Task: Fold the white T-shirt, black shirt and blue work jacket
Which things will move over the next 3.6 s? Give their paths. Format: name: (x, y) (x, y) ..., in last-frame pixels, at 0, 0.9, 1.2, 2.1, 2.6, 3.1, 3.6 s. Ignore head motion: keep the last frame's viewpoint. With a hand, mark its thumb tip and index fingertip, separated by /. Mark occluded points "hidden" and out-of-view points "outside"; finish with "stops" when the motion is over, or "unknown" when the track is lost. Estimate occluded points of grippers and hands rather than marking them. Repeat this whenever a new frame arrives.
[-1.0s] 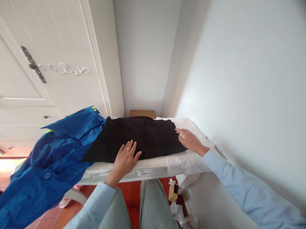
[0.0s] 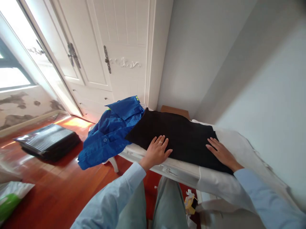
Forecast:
left hand: (172, 150)/(170, 140) (191, 164)/(193, 164) (196, 159)/(197, 160) (202, 152)/(209, 156) (140, 146)/(139, 144) (146, 133)/(144, 132) (150, 124)/(149, 123)
right hand: (207, 146)/(206, 140) (207, 143)/(206, 138) (227, 145)/(218, 140) (231, 152)/(220, 153) (216, 139)/(215, 138) (214, 128)/(217, 133) (204, 128)/(204, 127)

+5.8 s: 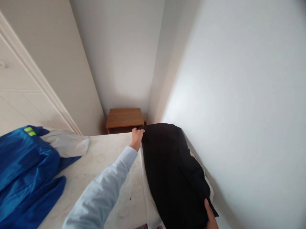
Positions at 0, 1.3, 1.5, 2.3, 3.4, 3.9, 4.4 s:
black shirt: (175, 175) (171, 163) (171, 162) (162, 146) stops
blue work jacket with reflective stripe: (26, 178) (26, 178) (26, 178) (26, 178) (26, 178) outside (68, 220)
left hand: (145, 131)/(140, 127) outside outside (167, 211)/(166, 191) (88, 199)/(89, 181) outside outside/(138, 223)

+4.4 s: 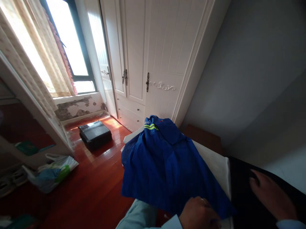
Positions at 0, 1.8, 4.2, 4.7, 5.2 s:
blue work jacket with reflective stripe: (167, 169) hidden (186, 189) (187, 188) (186, 191)
left hand: (222, 228)/(223, 223) (153, 150)/(154, 143) (161, 132)/(156, 128) (148, 126)/(142, 124) (147, 116)/(141, 116)

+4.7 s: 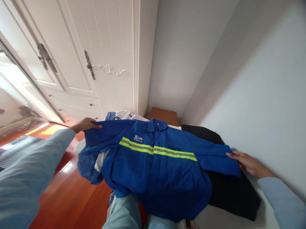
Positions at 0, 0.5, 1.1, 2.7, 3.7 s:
blue work jacket with reflective stripe: (155, 167) (158, 167) (158, 167) (152, 179) (157, 179)
left hand: (104, 125)/(97, 124) (98, 113)/(90, 114) (116, 180)/(107, 174) (109, 203)/(103, 210) (171, 168)/(169, 161)
right hand: (225, 154)/(227, 154) (226, 154)/(230, 154) (197, 213)/(199, 208) outside/(195, 228) unknown

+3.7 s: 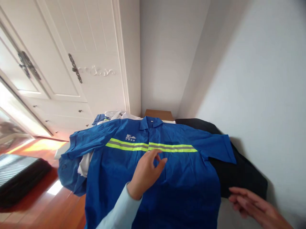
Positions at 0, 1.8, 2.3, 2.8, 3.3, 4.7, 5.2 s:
blue work jacket with reflective stripe: (151, 173) (142, 164) (144, 163) (142, 164) hidden (151, 168) (151, 171)

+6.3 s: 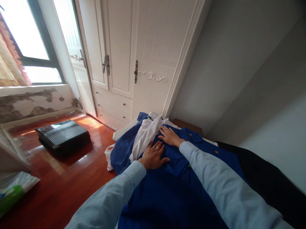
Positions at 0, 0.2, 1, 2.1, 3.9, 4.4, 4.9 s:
blue work jacket with reflective stripe: (179, 184) (179, 184) (179, 184) (180, 194) (188, 220) (195, 206) (203, 190)
left hand: (170, 159)/(165, 146) (171, 165)/(168, 149) (161, 175)/(165, 171) (147, 167)/(150, 158) outside unknown

